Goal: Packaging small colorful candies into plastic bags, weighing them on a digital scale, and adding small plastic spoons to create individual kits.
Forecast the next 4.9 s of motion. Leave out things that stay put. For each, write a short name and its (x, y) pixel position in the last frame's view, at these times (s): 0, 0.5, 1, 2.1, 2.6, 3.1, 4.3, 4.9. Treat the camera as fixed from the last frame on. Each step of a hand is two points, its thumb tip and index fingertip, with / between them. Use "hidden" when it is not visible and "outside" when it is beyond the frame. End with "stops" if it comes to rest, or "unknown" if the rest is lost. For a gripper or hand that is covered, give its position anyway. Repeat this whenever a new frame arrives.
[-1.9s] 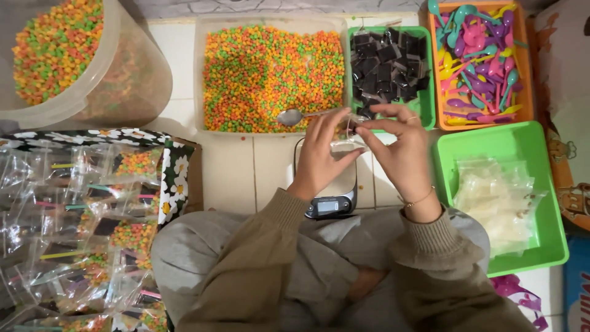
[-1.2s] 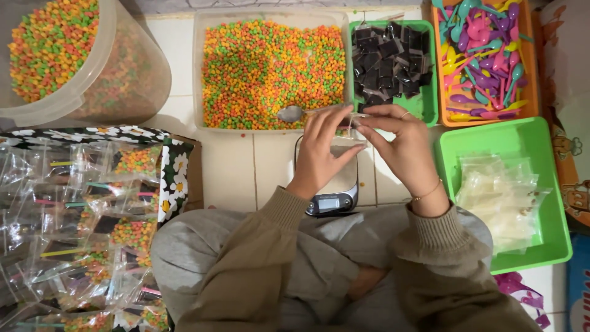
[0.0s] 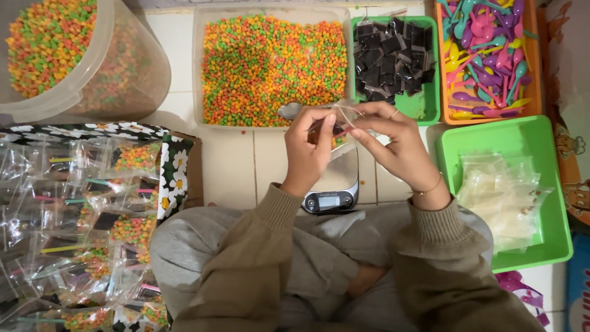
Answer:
clear zip bag of candy: (338, 132) (338, 142) (340, 143) (344, 145) (343, 145) (342, 150) (349, 118) (169, 181)
small dark sachet: (336, 130) (338, 134) (339, 134) (342, 135) (342, 134) (345, 138) (336, 118) (142, 190)
left hand: (332, 117)/(339, 115) (340, 121)/(337, 115) (346, 123)/(339, 111) (344, 122)/(348, 115) (344, 121)/(349, 116) (346, 125)/(349, 122) (330, 111)/(334, 97) (120, 198)/(115, 178)
right hand: (352, 132)/(348, 127) (351, 132)/(356, 124) (352, 127)/(358, 119) (354, 125)/(359, 115) (350, 125)/(357, 117) (347, 126)/(357, 114) (413, 129)/(415, 114) (433, 131)/(431, 127)

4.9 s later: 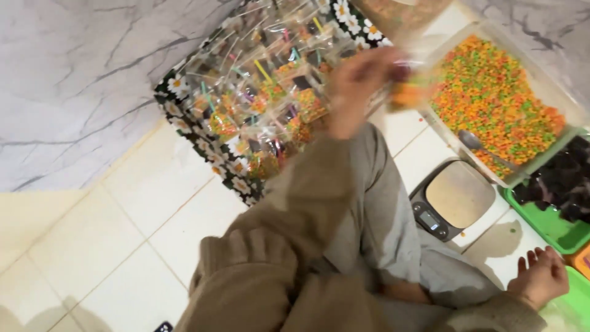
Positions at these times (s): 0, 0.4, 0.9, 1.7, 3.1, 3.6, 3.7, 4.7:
clear zip bag of candy: (408, 85) (222, 112) (276, 95) hidden hidden hidden hidden hidden
left hand: (387, 63)/(393, 51) (200, 94)/(199, 93) (265, 91)/(247, 74) (466, 160)/(477, 152) (585, 269)/outside outside outside outside
right hand: (549, 252)/(548, 248) (546, 249)/(548, 243) (532, 242)/(531, 239) outside outside outside outside outside

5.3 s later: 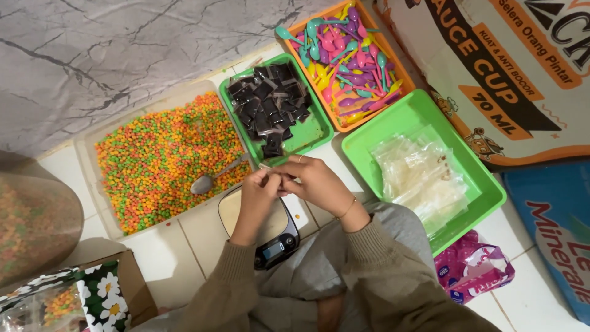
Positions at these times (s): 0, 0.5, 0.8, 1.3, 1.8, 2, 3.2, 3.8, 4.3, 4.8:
clear zip bag of candy: (270, 172) (273, 161) (272, 154) (279, 158) (282, 168) (281, 167) (278, 164) (277, 165) (271, 162) (268, 169)
small pink plastic spoon: hidden hidden hidden hidden hidden hidden hidden hidden (329, 63) (267, 156)
left hand: (279, 177)/(283, 181) (279, 181)/(280, 192) (275, 171)/(271, 180) (286, 176)/(270, 157) (302, 183)/(277, 145) (302, 181)/(276, 147) (302, 176)/(271, 140) (301, 175)/(270, 139) (295, 168)/(260, 137) (290, 169)/(256, 139)
right hand: (285, 180)/(273, 171) (288, 166)/(284, 164) (285, 167)/(279, 164) (294, 161)/(287, 158) (292, 161)/(288, 154) (316, 141)/(314, 135) (326, 95)/(322, 87) (330, 93)/(328, 92) (324, 68)/(318, 70) (276, 158)/(282, 158)

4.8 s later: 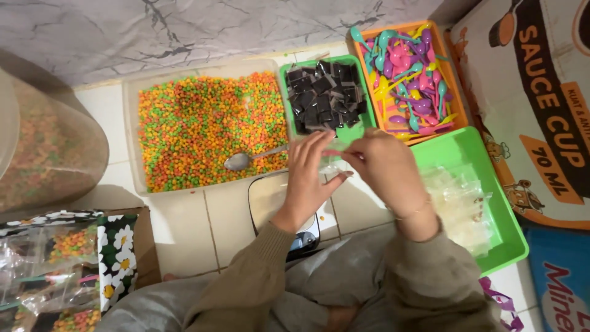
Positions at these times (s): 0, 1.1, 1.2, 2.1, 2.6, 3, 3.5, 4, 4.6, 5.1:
clear zip bag of candy: (332, 166) (328, 160) (329, 160) (330, 170) (338, 173) (290, 153) (140, 155) (142, 137) (146, 137) (151, 140)
small pink plastic spoon: (337, 153) (337, 169) (334, 168) (330, 176) (336, 180) (288, 165) hidden hidden (112, 174) (111, 173)
metal spoon: (254, 157) (254, 157) (254, 157) (254, 157) (254, 157) (254, 157) (256, 151) (250, 128) (229, 148) (228, 103)
left hand: (351, 173)/(334, 132) (346, 169)/(327, 126) (347, 169)/(330, 127) (350, 180)/(341, 134) (350, 188)/(346, 138) (314, 168)/(292, 116) (160, 170)/(136, 135) (163, 152)/(112, 113) (155, 147)/(112, 110) (155, 151)/(138, 124)
right hand: (347, 158)/(352, 160) (355, 169)/(345, 158) (346, 172)/(338, 165) (340, 171)/(345, 178) (346, 179)/(337, 181) (345, 147)/(330, 138) (279, 151)/(280, 144) (265, 132)/(265, 141) (241, 143)/(237, 154) (254, 90)/(250, 101)

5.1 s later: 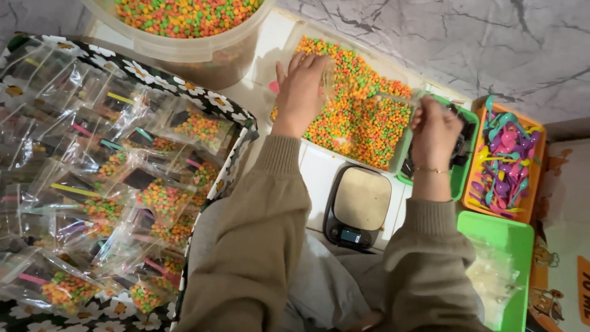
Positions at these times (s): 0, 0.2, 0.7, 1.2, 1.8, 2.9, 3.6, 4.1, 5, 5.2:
clear zip bag of candy: (324, 83) (330, 85) (334, 80) (328, 72) (332, 79) (330, 67) (332, 75) (327, 60) (327, 69) (329, 69)
metal spoon: (392, 96) (384, 81) (377, 83) (344, 110) (390, 70) (358, 117) (386, 70) (346, 125) (378, 67) (387, 90)
left hand: (316, 93)/(329, 66) (326, 100)/(336, 64) (337, 91)/(340, 64) (331, 89)/(323, 34) (330, 99)/(328, 47) (342, 78)/(325, 42) (341, 97)/(333, 46) (337, 63)/(326, 43) (331, 91)/(326, 41) (335, 90)/(329, 44)
right hand: (428, 99)/(422, 104) (434, 75)/(422, 81) (404, 86)/(394, 92) (367, 111)/(360, 110) (444, 66)/(428, 71) (390, 119)/(382, 122) (430, 75)/(414, 77) (373, 124)/(363, 129) (421, 68)/(403, 74) (426, 103)/(408, 107)

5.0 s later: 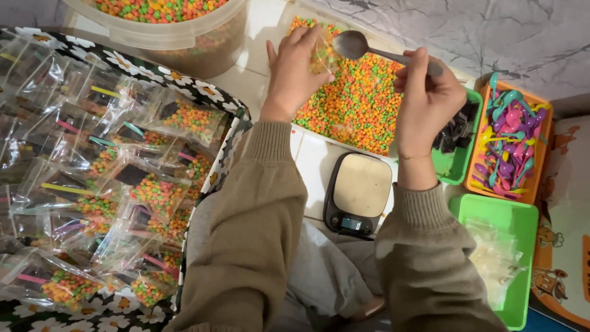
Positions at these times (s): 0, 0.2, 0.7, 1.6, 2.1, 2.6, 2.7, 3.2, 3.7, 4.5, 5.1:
clear zip bag of candy: (323, 55) (325, 56) (355, 79) (353, 190) (352, 195) (352, 195) (352, 195) (352, 195) (346, 197) (405, 179) (387, 134)
small pink plastic spoon: hidden hidden hidden (358, 191) (357, 198) (357, 198) (357, 198) (357, 198) (351, 197) (370, 173) (389, 148)
metal spoon: (375, 52) (387, 77) (347, 134) (347, 134) (347, 134) (347, 134) (347, 134) (347, 134) (347, 134) (347, 134) hidden
left hand: (328, 79)/(322, 25) (332, 78)/(325, 29) (362, 97)/(359, 56) (326, 145)/(286, 93) (331, 145)/(293, 100) (333, 145)/(295, 100) (333, 146)/(296, 101) (339, 148)/(302, 102) (341, 171)/(331, 120) (412, 203)/(420, 151) (400, 153)/(390, 100)
right hand: (422, 52)/(403, 59) (428, 89)/(409, 94) (386, 136)/(397, 121) (378, 197)/(383, 195) (373, 211)/(390, 199) (412, 205)/(415, 202) (410, 205)/(413, 202) (390, 202)/(391, 197) (372, 201)/(373, 200) (443, 189)/(454, 181) (438, 157)/(445, 141)

